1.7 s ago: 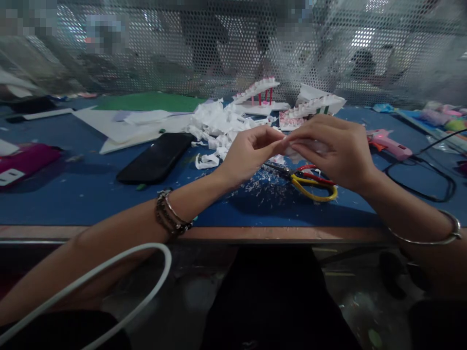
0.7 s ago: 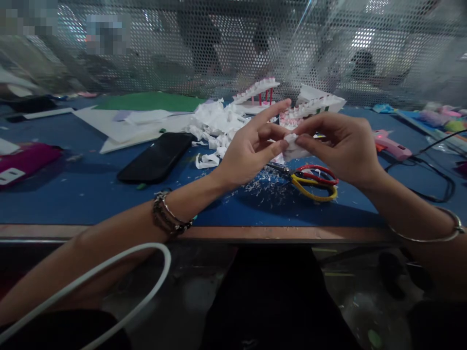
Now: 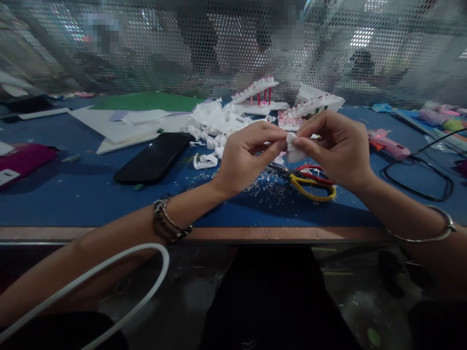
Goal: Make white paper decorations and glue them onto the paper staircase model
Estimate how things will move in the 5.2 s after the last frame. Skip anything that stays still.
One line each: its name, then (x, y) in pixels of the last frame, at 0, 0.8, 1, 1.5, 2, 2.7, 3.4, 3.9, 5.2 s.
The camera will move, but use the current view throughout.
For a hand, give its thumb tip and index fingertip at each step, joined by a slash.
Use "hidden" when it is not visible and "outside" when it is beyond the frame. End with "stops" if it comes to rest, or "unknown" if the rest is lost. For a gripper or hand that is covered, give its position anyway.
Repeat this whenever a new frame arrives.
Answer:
small white paper piece: (293, 147) (288, 152) (288, 156) (290, 154) (293, 146) (290, 142) (289, 148) stops
left hand: (288, 143)/(293, 145) (293, 139)/(291, 148) (294, 145)/(293, 154) (293, 151)/(292, 161) (290, 149)/(293, 157) (288, 150)/(297, 144) (291, 142)/(292, 147) (289, 140)/(290, 144) (290, 156)/(300, 152)
right hand: (293, 140)/(298, 143) (296, 146)/(287, 146) (296, 154)/(286, 153) (291, 149)/(297, 150) (297, 144)/(300, 145) (293, 147)/(296, 149) (296, 152)/(294, 145) (301, 153)/(287, 150) (295, 148)/(301, 148)

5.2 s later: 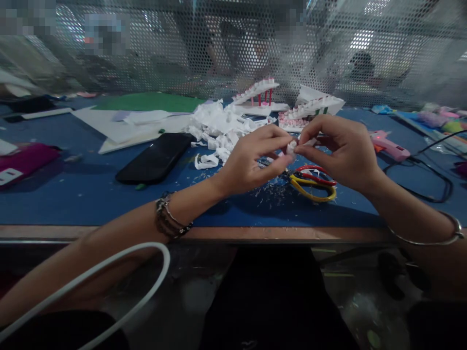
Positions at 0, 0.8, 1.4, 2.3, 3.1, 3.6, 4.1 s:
small white paper piece: (292, 148) (290, 149) (272, 147) (244, 169) hidden hidden hidden
white tissue paper sheet: (310, 94) (310, 94) (310, 94) (310, 94) (309, 92) (327, 61) outside
left hand: (291, 156)/(301, 153) (290, 151)/(294, 154) (278, 142)/(273, 156) (244, 119)/(242, 108) (244, 157)/(246, 158) (244, 150)/(243, 149) (256, 137)/(261, 112)
right hand: (296, 149)/(302, 149) (298, 148)/(304, 148) (302, 138)/(308, 139) (343, 89)/(343, 91) (313, 82)/(311, 80) (340, 51)/(342, 54) outside/(355, 5)

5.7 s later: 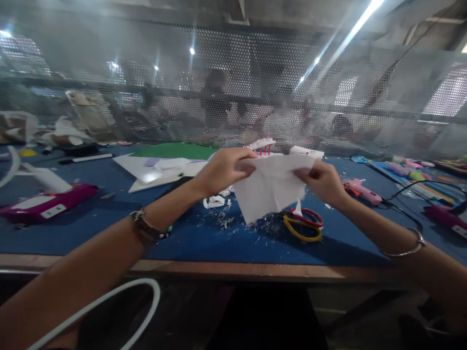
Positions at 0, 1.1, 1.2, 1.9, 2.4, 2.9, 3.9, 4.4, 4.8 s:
white tissue paper sheet: (270, 185) (268, 219) (267, 218) (263, 216) (262, 217) (261, 218) (266, 212) (278, 212) (282, 208)
left hand: (255, 167)/(258, 161) (242, 230)/(240, 234) (242, 227)/(236, 233) (238, 229)/(227, 236) (236, 228)/(240, 211) (246, 254)/(256, 225) (278, 191)/(274, 196) (288, 185)/(278, 198) (293, 191)/(285, 197)
right hand: (295, 173)/(289, 172) (295, 222)/(300, 232) (293, 216)/(307, 228) (286, 210)/(284, 200) (283, 207)/(283, 199) (283, 206)/(283, 198) (287, 199)/(290, 204) (298, 183)/(305, 194) (301, 182)/(311, 191)

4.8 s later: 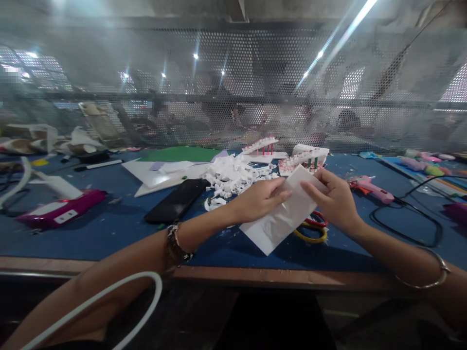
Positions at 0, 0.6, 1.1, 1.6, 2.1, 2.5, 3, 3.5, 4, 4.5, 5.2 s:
white tissue paper sheet: (282, 211) (283, 216) (281, 214) (286, 215) (294, 214) (291, 210) (283, 202) (253, 199) (273, 210) (276, 233) (279, 234)
red and yellow scissors: (304, 226) (304, 226) (304, 226) (304, 226) (304, 226) (304, 226) (304, 226) (296, 220) (318, 209) stops
left hand: (294, 193)/(286, 199) (293, 187)/(292, 195) (293, 186)/(291, 195) (298, 187)/(288, 196) (300, 196)/(297, 198) (283, 200)/(295, 198) (282, 189)/(285, 178) (253, 187)/(246, 193) (273, 200)/(270, 206) (285, 224)/(282, 222) (260, 252)/(275, 246)
right hand: (302, 182)/(314, 191) (303, 187)/(312, 189) (308, 180)/(311, 189) (306, 182)/(314, 187) (312, 176)/(320, 182) (316, 175)/(324, 176) (299, 186)/(298, 191) (309, 227)/(307, 217) (336, 201)/(331, 197) (303, 241)/(289, 232) (308, 252)/(297, 245)

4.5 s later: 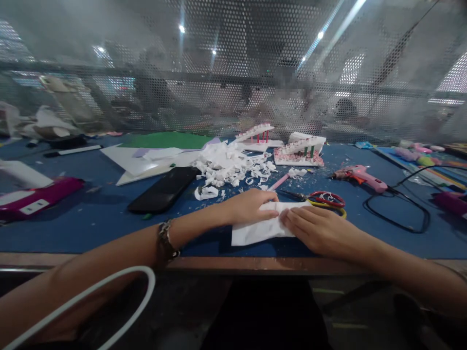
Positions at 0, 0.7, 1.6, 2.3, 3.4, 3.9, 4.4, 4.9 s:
white tissue paper sheet: (270, 223) (273, 223) (275, 216) (277, 217) (272, 182) (269, 182) (263, 175) (263, 176)
left hand: (279, 214)/(276, 211) (253, 241)/(268, 235) (251, 212)/(242, 217) (269, 225)/(270, 213) (282, 187)/(287, 187) (281, 179)/(282, 189) (276, 169)/(279, 179) (275, 169)/(278, 179)
right hand: (297, 230)/(283, 221) (302, 241)/(290, 234) (298, 210)/(303, 214) (297, 217)/(294, 213) unknown

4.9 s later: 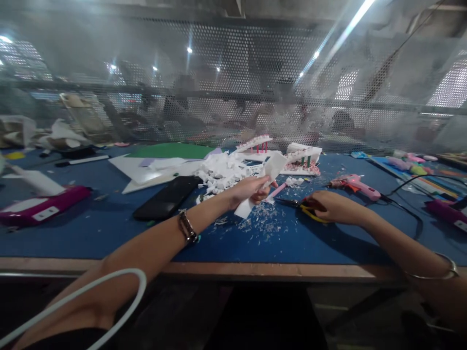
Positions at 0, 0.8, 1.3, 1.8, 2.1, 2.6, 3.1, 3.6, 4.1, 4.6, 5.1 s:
white tissue paper sheet: (261, 184) (254, 171) (263, 178) (270, 187) (267, 185) (268, 187) (266, 186) (260, 188) (263, 191) stops
red and yellow scissors: (304, 206) (299, 190) (300, 195) (300, 195) stops
left hand: (272, 177)/(276, 187) (263, 164)/(270, 171) (271, 169)/(262, 182) (279, 180)/(272, 189) (276, 179)/(273, 186) (278, 179)/(278, 190) (272, 180)/(263, 198) (265, 185)/(271, 190) (272, 189)/(274, 197) (276, 184)/(275, 194) (277, 185)/(272, 196)
right hand: (315, 210)/(310, 207) (290, 197)/(294, 197) (286, 205)/(293, 197) (287, 204)/(294, 199) (289, 204)/(302, 206) (289, 202)/(302, 208) (291, 198)/(307, 209) (290, 200)/(308, 210) (292, 202)/(304, 208) (293, 202)/(305, 210) (290, 202)/(310, 212)

